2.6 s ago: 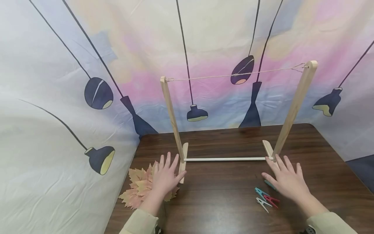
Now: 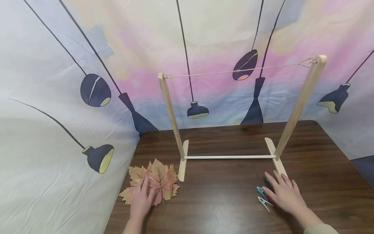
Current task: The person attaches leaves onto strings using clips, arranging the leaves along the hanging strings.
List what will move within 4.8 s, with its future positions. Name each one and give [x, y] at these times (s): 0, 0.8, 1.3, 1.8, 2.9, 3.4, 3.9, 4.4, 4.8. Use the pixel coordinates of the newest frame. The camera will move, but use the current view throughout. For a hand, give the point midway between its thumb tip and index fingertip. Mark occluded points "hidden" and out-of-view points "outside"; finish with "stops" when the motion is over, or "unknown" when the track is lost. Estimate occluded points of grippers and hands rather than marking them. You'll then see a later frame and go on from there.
orange maple leaf: [161, 181] [162, 180] [162, 180] [164, 180] [167, 179] [164, 176] [161, 171] [161, 170] [157, 172]
left hand: [146, 182] [153, 193] [157, 194] [159, 193] [169, 200] [166, 193] [160, 180] [155, 173] [152, 170]
right hand: [260, 181] [257, 185] [257, 185] [256, 186] [257, 186] [257, 187] [256, 189] [260, 185] [264, 184]

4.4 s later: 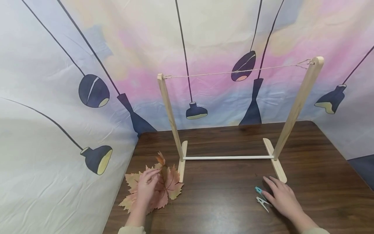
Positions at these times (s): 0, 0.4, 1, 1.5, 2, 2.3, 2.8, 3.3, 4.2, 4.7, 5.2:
orange maple leaf: [160, 170] [157, 172] [161, 177] [161, 177] [167, 182] [171, 181] [176, 179] [182, 175] [193, 172] [201, 163] [204, 160]
turquoise clothespin: [268, 182] [268, 182] [268, 182] [268, 183] [269, 182] [271, 179] [270, 170] [270, 159] [269, 147] [263, 140] [254, 132]
left hand: [154, 174] [151, 171] [151, 168] [152, 166] [152, 163] [155, 162] [161, 156] [168, 153] [180, 152] [186, 145] [189, 142]
right hand: [259, 186] [262, 184] [264, 182] [264, 182] [263, 182] [263, 176] [264, 168] [265, 158] [266, 143] [260, 135] [250, 126]

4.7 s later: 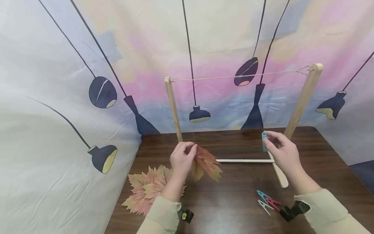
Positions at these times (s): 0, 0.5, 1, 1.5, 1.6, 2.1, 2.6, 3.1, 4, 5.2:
orange maple leaf: [205, 163] [207, 160] [206, 158] [208, 153] [206, 153] [205, 150] [207, 149] [211, 142] [205, 132] [204, 119]
turquoise clothespin: [265, 141] [256, 133] [251, 127] [245, 118] [244, 116] [242, 111] [231, 99] [228, 88] [222, 75] [210, 63]
left hand: [190, 145] [193, 143] [195, 138] [195, 135] [194, 133] [193, 132] [195, 128] [197, 123] [201, 114] [200, 99]
right hand: [262, 137] [252, 128] [247, 121] [240, 112] [239, 109] [236, 105] [226, 93] [222, 81] [216, 67] [203, 53]

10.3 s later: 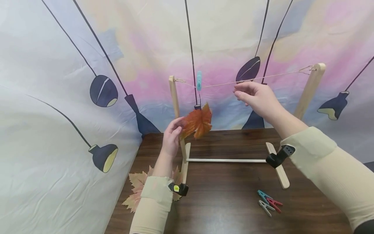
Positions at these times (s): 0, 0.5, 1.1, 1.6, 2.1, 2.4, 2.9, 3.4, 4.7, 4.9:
orange maple leaf: [175, 183] [175, 183] [175, 183] [175, 183] [175, 183] [175, 183] [175, 183] [175, 183] [164, 181] [161, 183]
left hand: [178, 122] [171, 134] [170, 144] [166, 153] [165, 158] [164, 163] [162, 176] [164, 185] [168, 191] [168, 191]
right hand: [230, 90] [240, 106] [252, 125] [254, 141] [257, 151] [259, 157] [260, 166] [261, 172] [262, 176] [263, 177]

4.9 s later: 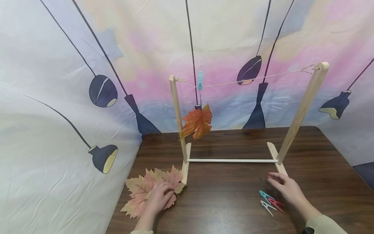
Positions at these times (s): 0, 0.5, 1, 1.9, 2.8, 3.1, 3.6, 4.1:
orange maple leaf: [162, 185] [163, 181] [166, 180] [181, 172] [186, 176] [186, 176] [188, 176] [193, 174]
left hand: [169, 192] [168, 182] [169, 171] [176, 165] [181, 169] [181, 169] [185, 167] [189, 167]
right hand: [265, 177] [265, 183] [264, 188] [259, 197] [264, 197] [267, 200] [268, 202] [271, 197]

